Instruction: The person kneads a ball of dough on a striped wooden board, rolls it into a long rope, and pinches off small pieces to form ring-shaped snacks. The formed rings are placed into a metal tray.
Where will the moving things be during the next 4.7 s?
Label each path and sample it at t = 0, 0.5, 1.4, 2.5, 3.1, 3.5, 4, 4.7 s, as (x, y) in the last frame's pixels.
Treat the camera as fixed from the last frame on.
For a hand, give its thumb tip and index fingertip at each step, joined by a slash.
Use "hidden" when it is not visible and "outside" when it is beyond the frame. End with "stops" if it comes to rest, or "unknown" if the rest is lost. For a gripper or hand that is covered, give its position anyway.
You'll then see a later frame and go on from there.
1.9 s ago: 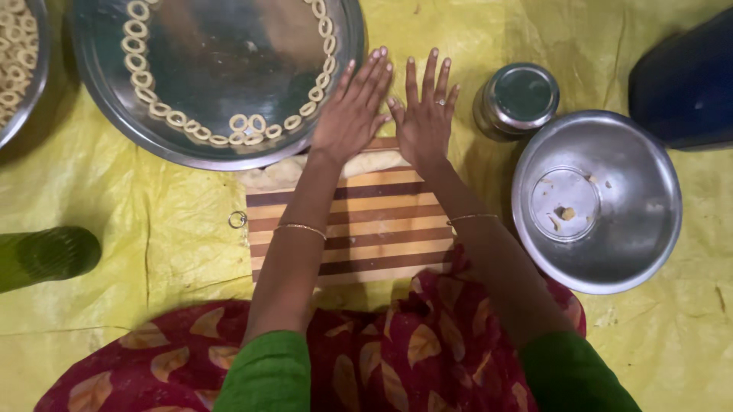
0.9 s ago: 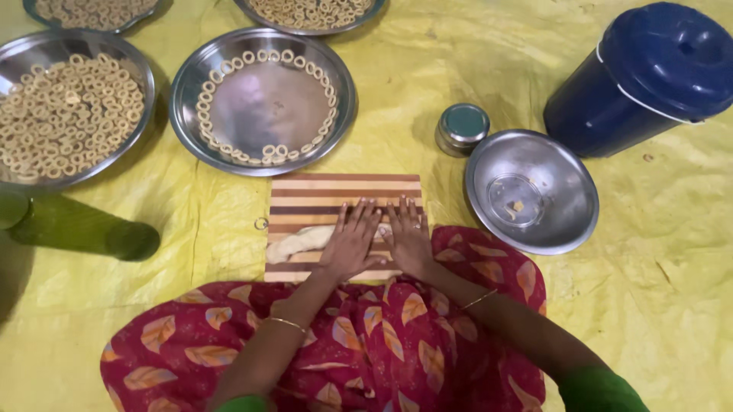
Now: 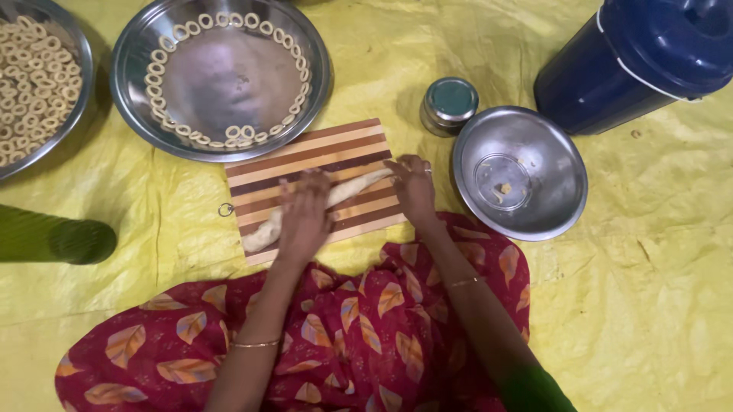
long dough rope: (323, 201) (318, 196) (311, 193) (318, 194) (309, 194) (299, 200) stops
small dough piece: hidden hidden hidden (398, 180) (424, 163) (338, 199) (320, 180) hidden
left hand: (335, 215)/(323, 173) (284, 210)/(281, 180) (309, 197)/(271, 166) (306, 195)/(271, 165) (309, 186)/(272, 154) (309, 169)/(340, 164) (306, 176)/(338, 157) (297, 203)/(335, 178)
right hand: (394, 181)/(388, 162) (392, 177)/(390, 165) (354, 204)/(381, 173) (390, 184)/(392, 173) (415, 165)/(419, 160) (342, 219)/(335, 211) (322, 174)/(316, 161) (314, 171)/(332, 135)

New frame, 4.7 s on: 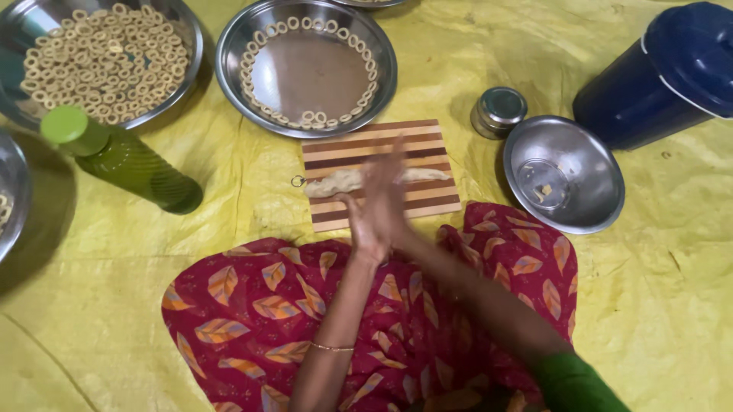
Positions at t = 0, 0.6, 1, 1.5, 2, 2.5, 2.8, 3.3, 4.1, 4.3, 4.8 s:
small dough piece: hidden hidden hidden (378, 213) (370, 215) (362, 216) (357, 217) (387, 206) (373, 212) (377, 212) (383, 215)
left hand: (338, 200)/(371, 183) (334, 195)/(377, 174) (334, 203)/(370, 177) (339, 194)/(385, 171) (339, 196)/(373, 171) (342, 188)/(385, 169) (323, 192)/(369, 159) (371, 204)/(380, 212) (369, 216)/(370, 209) (373, 217)/(375, 207) (379, 220)/(377, 216)
right hand: (358, 171)/(379, 140) (356, 162)/(378, 135) (343, 176)/(361, 147) (364, 149)/(377, 117) (320, 195)/(320, 155) (325, 176)/(332, 157) (379, 216)/(377, 196) (404, 208)/(403, 198) (380, 218)/(381, 211) (387, 217)/(388, 210) (390, 213)/(389, 206)

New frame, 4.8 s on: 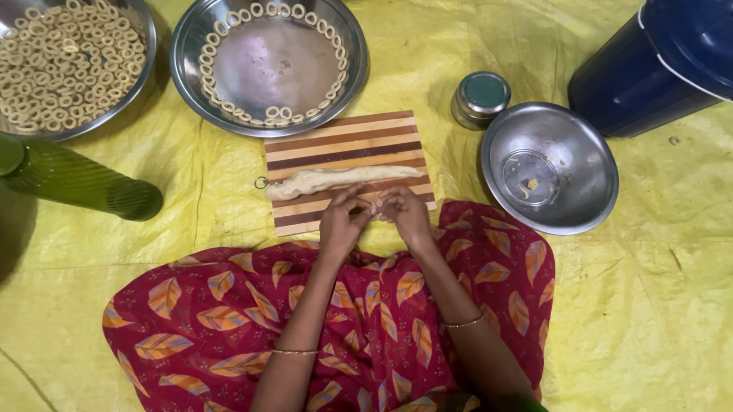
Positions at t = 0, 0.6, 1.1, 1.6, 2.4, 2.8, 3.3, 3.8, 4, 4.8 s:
small dough piece: (376, 207) (362, 200) (354, 198) (360, 197) (359, 199) (360, 199) (357, 199) (356, 201) (358, 200) (365, 185)
left hand: (372, 212)/(369, 208) (359, 194)/(367, 194) (351, 196)/(352, 192) (353, 196)/(348, 182) (356, 204)/(351, 186) (352, 204)/(350, 186) (354, 204)/(347, 186) (356, 205)/(347, 186) (357, 205)/(350, 185) (348, 198)/(349, 187)
right hand: (383, 205)/(381, 197) (396, 189)/(381, 172) (369, 201)/(362, 193) (368, 198)/(367, 188) (369, 200)/(367, 188) (370, 201)/(365, 189) (369, 203)/(363, 190) (365, 204)/(365, 190) (366, 203)/(366, 191) (384, 193)/(381, 184)

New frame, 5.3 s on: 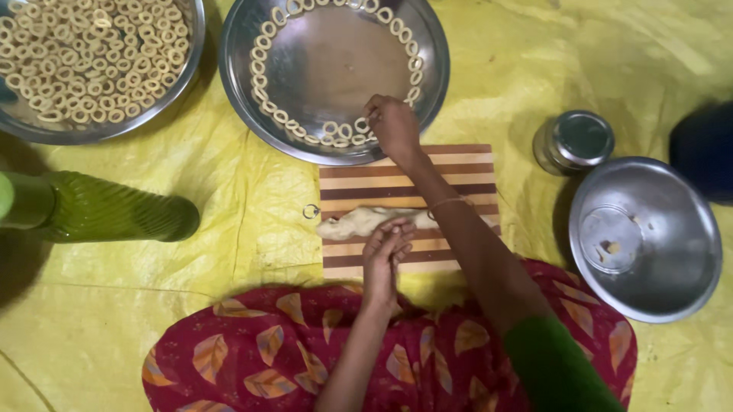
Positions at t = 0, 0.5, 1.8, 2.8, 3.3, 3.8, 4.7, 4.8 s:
small dough piece: hidden hidden hidden hidden (463, 175) (448, 183) hidden hidden
left hand: (398, 226)/(405, 219) (404, 233)/(409, 226) (373, 191)/(379, 186) (371, 192)/(376, 190) (371, 193)/(377, 190) (373, 192)/(380, 190) (370, 210)/(402, 186) (361, 221)/(393, 192)
right hand: (374, 115)/(366, 113) (380, 125)/(367, 119) (433, 194)/(431, 188) (455, 181)/(460, 172) (462, 173)/(466, 171) (453, 184)/(450, 178) (394, 198)/(412, 179) (384, 201)/(407, 179)

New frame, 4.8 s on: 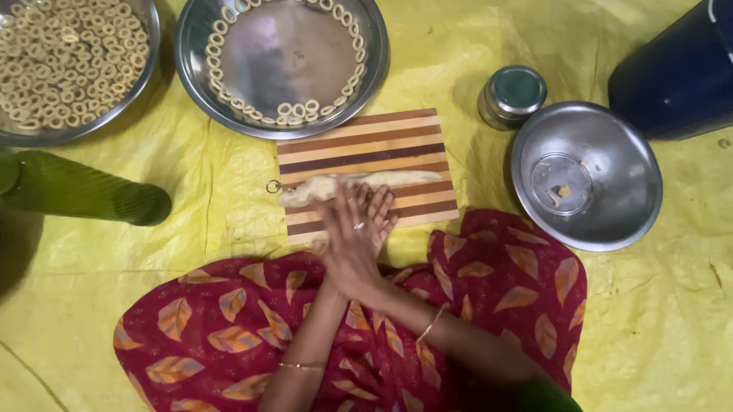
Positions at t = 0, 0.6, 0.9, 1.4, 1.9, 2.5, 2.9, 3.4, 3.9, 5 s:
small dough piece: hidden hidden hidden (395, 236) (370, 251) (373, 252) (375, 251) (377, 249) hidden hidden
left hand: (335, 208)/(366, 179) (347, 220)/(386, 192) (347, 219)/(387, 199) (339, 212)/(402, 204) (331, 209)/(388, 192) (347, 220)/(383, 199) (349, 218)/(386, 196) (345, 206)/(407, 204) (333, 215)/(372, 188) (357, 214)/(384, 193)
right hand: (358, 189)/(376, 164) (407, 223)/(392, 187) (350, 196)/(381, 162) (393, 170)/(404, 138) (360, 197)/(358, 161) (357, 198)/(370, 156) (332, 215)/(343, 171) (379, 175)/(383, 144) (338, 205)/(354, 167) (338, 203)/(343, 163)

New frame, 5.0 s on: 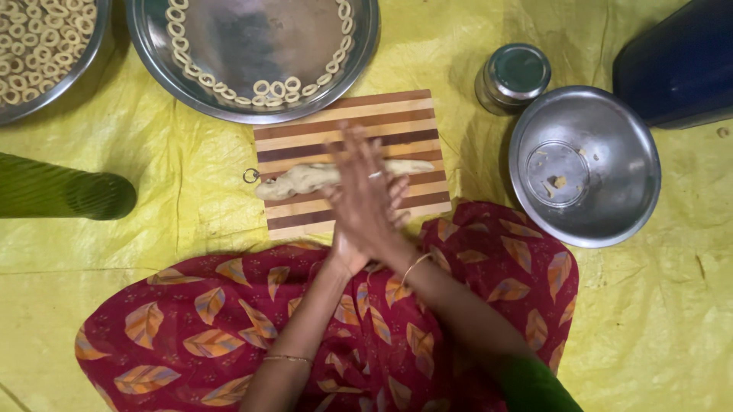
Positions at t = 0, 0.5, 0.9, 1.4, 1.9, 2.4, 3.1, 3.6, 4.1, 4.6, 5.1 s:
small dough piece: hidden hidden hidden (349, 209) (338, 200) (379, 178) (377, 190) (371, 188) (383, 184) (376, 190) (382, 189)
left hand: (343, 194)/(371, 170) (340, 191)/(391, 172) (342, 190)/(396, 172) (296, 181)/(353, 150) (292, 174)/(336, 144) (365, 186)/(381, 190) (368, 194)/(373, 191) (357, 188)/(358, 178) (373, 202)/(377, 193) (370, 200)/(373, 192) (372, 199)/(378, 188)
right hand: (322, 183)/(327, 139) (309, 214)/(311, 161) (294, 227)/(291, 181) (363, 189)/(367, 155) (361, 207)/(357, 194) (398, 168)/(393, 155) (384, 193)/(383, 184) (395, 188)/(387, 184) (397, 176)/(392, 167) (392, 193)/(389, 186) (391, 189)/(390, 181)

